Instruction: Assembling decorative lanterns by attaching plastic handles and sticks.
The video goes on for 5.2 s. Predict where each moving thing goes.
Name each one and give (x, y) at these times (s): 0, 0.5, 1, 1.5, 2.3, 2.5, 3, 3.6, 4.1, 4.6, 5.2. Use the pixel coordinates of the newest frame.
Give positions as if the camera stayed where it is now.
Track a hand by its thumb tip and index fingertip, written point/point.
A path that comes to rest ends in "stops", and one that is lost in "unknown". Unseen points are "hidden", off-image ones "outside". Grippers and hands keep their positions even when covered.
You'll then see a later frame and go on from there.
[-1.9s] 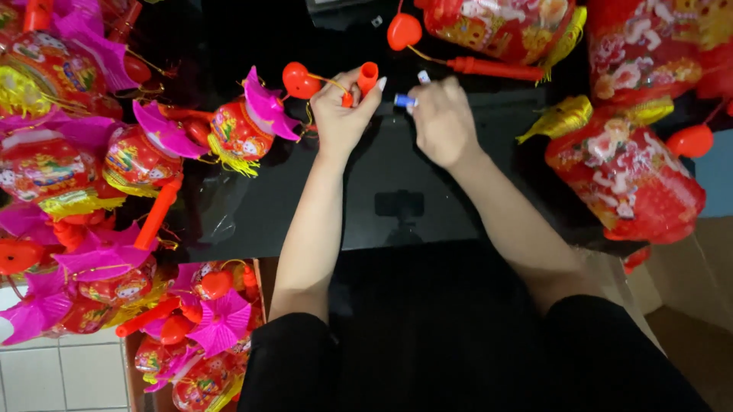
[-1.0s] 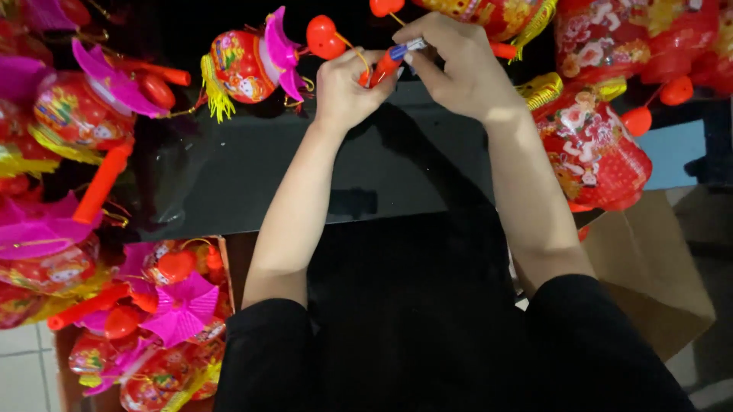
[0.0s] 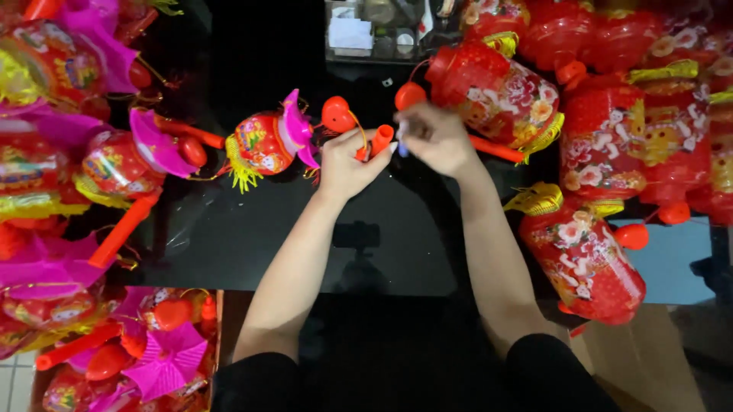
red plastic handle tube: (377, 143) (377, 146) (378, 148) (400, 154) stops
blue and white battery: (403, 140) (395, 125) (394, 136) hidden hidden hidden hidden hidden hidden hidden hidden
left hand: (389, 147)/(385, 138) (392, 150)/(388, 141) (391, 152)/(388, 143) (401, 170)/(401, 153) (378, 128)/(378, 114) (377, 127)/(377, 113) (386, 133)/(380, 114) (392, 143)/(385, 117) (395, 145)/(387, 123) (390, 137)/(383, 115) (392, 145)/(387, 120)
right hand: (404, 135)/(404, 116) (396, 126)/(404, 108) (393, 132)/(389, 121) (407, 156)/(406, 138) (391, 161)/(395, 142) (394, 160)/(402, 139) (388, 160)/(395, 140) (398, 161)/(395, 148) (387, 170)/(398, 155) (395, 162)/(391, 152) (394, 163)/(397, 151)

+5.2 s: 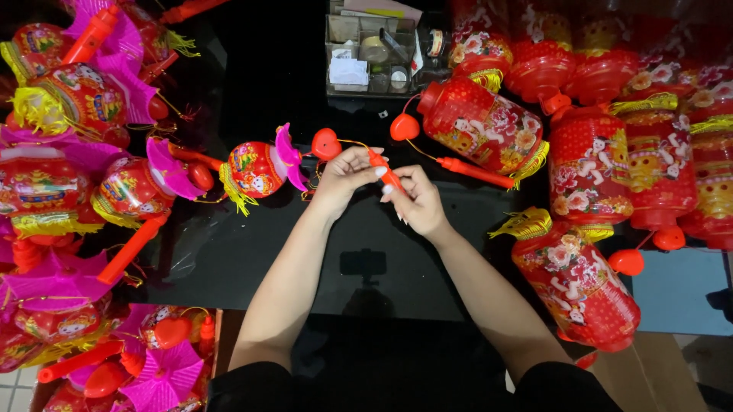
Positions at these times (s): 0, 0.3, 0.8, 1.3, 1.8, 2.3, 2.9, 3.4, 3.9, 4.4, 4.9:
small red lantern with pink roof and yellow tassel: (257, 169) (257, 169) (257, 169) (257, 169) (257, 169) (257, 169) (257, 169) (257, 169) (257, 169) (264, 167) (272, 165)
red plastic handle tube: (392, 182) (390, 181) (392, 182) (392, 183) (392, 182) (396, 178) (394, 180) (395, 181) (396, 181) (408, 199) (409, 199)
left hand: (386, 172)/(381, 149) (383, 172)/(380, 150) (384, 172)/(380, 149) (384, 170)/(378, 149) (384, 172)/(380, 147) (387, 169)/(385, 147) (385, 169)/(381, 147) (387, 173)/(384, 149) (387, 172)/(384, 148) (390, 178)/(390, 153) (392, 178)/(395, 164)
right hand: (389, 188)/(392, 177) (389, 188)/(390, 182) (387, 189)/(387, 176) (386, 190)/(389, 178) (387, 189)/(389, 180) (392, 188)/(393, 172) (390, 186)/(389, 173) (388, 191)/(390, 180) (393, 188)/(393, 175) (407, 175)/(392, 197) (405, 180)/(396, 192)

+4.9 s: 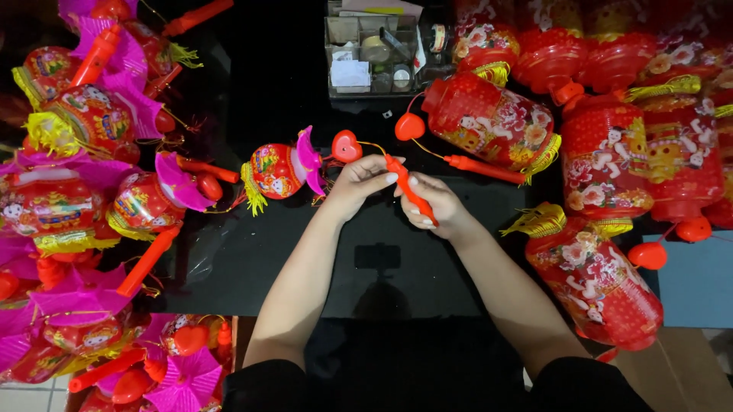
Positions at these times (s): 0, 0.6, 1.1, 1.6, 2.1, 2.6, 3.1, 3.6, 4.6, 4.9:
small red lantern with pink roof and yellow tassel: (277, 171) (277, 170) (290, 168) (314, 162) (362, 190) (364, 198) (364, 200) (374, 196) (361, 195) (344, 206)
red plastic handle tube: (416, 198) (414, 199) (419, 189) (424, 185) (436, 180) (411, 196) (410, 198) (428, 198) (425, 194) (424, 201)
left hand: (397, 178)/(400, 164) (396, 177)/(397, 169) (405, 198)/(405, 169) (343, 197)/(316, 127) (360, 192)/(348, 174) (355, 200)/(349, 186) (348, 197)/(359, 188) (383, 228)/(366, 172) (366, 228)/(354, 178) (333, 199)/(325, 206)
right hand: (412, 179)/(402, 191) (410, 176)/(408, 195) (414, 178)/(403, 176) (421, 171)/(412, 172) (443, 156)/(417, 154) (416, 170)/(391, 171) (412, 174)/(397, 173) (421, 201)/(427, 180) (422, 204)/(421, 185) (423, 190)/(415, 177)

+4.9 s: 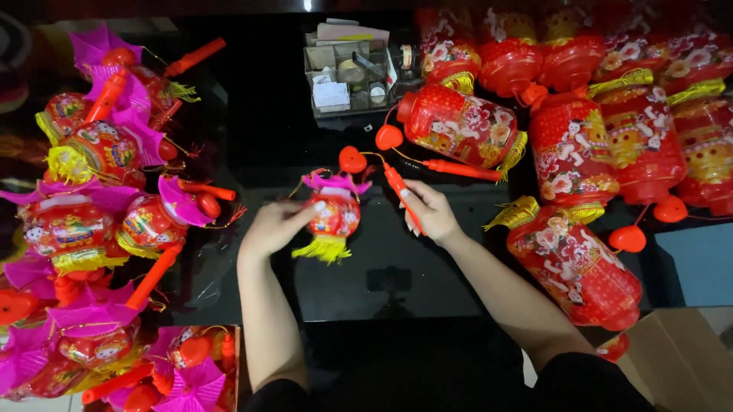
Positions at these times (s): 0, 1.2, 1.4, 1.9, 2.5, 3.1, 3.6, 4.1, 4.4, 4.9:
small red lantern with pink roof and yellow tassel: (333, 213) (306, 200) (306, 200) (306, 200) (306, 200) (306, 200) (306, 200) (306, 200) (306, 200) (308, 187)
red plastic handle tube: (409, 204) (403, 176) (407, 179) (403, 178) (404, 179) (412, 176) (411, 180) (398, 196) (384, 214) (426, 197)
blue and white battery: hidden hidden hidden hidden hidden hidden hidden (369, 168) (368, 173) (401, 208)
left hand: (320, 206)/(315, 214) (377, 168)/(380, 154) (374, 165)/(378, 158) (372, 165)/(375, 158) (376, 166)/(378, 157) (377, 167)/(380, 158) (378, 167)/(381, 159) (358, 156)/(371, 158) (355, 158)/(369, 158) (403, 184)/(418, 194)
right hand: (406, 193)/(398, 182) (420, 179)/(412, 181) (415, 185)/(414, 188) (422, 183)/(423, 198) (425, 177)/(426, 196) (426, 177)/(427, 187) (425, 180)/(424, 174) (401, 208)/(406, 206) (388, 230)/(386, 227) (440, 178)/(439, 168)

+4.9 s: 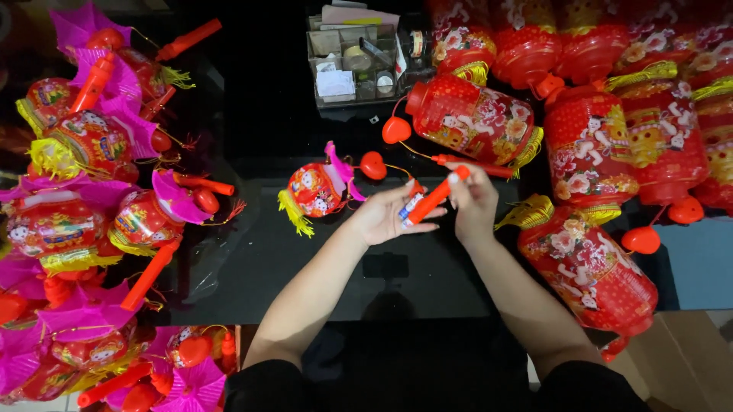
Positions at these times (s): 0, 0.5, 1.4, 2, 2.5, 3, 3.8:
small red lantern with pink roof and yellow tassel: (317, 189) (296, 187) stops
red plastic handle tube: (438, 196) (456, 176) (428, 218) (421, 215) (431, 203) (433, 209) (392, 185)
blue and white battery: (408, 222) (398, 221) (407, 185) (401, 187) stops
blue and white battery: (410, 206) (411, 200) (393, 186) (399, 176) (406, 166) stops
left hand: (413, 181)/(428, 192) (411, 179)/(426, 190) (381, 165)/(393, 163) (400, 174)/(406, 172) (393, 166)/(391, 161) (397, 165)/(396, 162) (373, 153)/(377, 148)
right hand: (453, 177)/(452, 166) (495, 159)/(480, 161) (408, 197)/(408, 181) (405, 197)/(402, 171) (414, 186)/(416, 164) (433, 172)/(423, 171) (404, 208)/(396, 207)

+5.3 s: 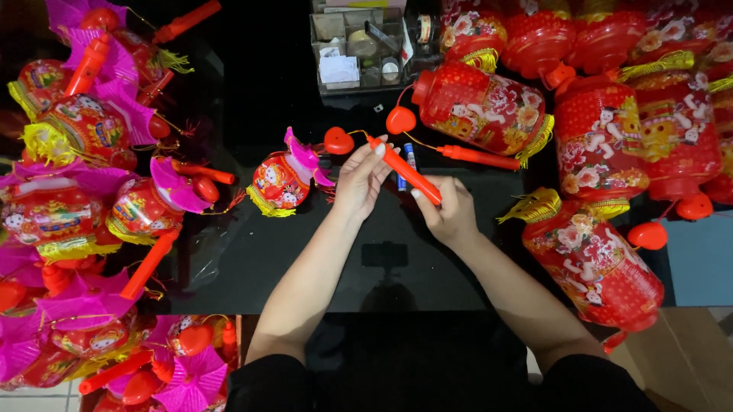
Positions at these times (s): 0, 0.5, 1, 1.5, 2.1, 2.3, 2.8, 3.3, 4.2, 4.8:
small red lantern with pink roof and yellow tassel: (282, 180) (282, 180) (282, 180) (282, 180) (282, 180) (282, 180) (282, 180) (282, 180) (271, 333) outside
red plastic handle tube: (412, 177) (415, 178) (414, 181) (414, 175) (412, 177) (415, 178) (413, 177) (414, 175) (402, 236) (159, 345)
left hand: (384, 148)/(384, 137) (384, 148)/(386, 136) (385, 152)/(388, 141) (383, 151)/(384, 139) (383, 152)/(385, 141) (381, 151)/(383, 140) (384, 152)/(385, 141) (387, 154)/(387, 140) (356, 291)/(288, 267) outside
right hand: (415, 192)/(425, 182) (414, 195)/(430, 189) (418, 192)/(430, 198) (427, 188)/(428, 178) (427, 187)/(429, 188) (416, 195)/(431, 177) (424, 186)/(425, 192) (424, 186)/(427, 189) (431, 262)/(406, 229) (194, 351)/(183, 333)

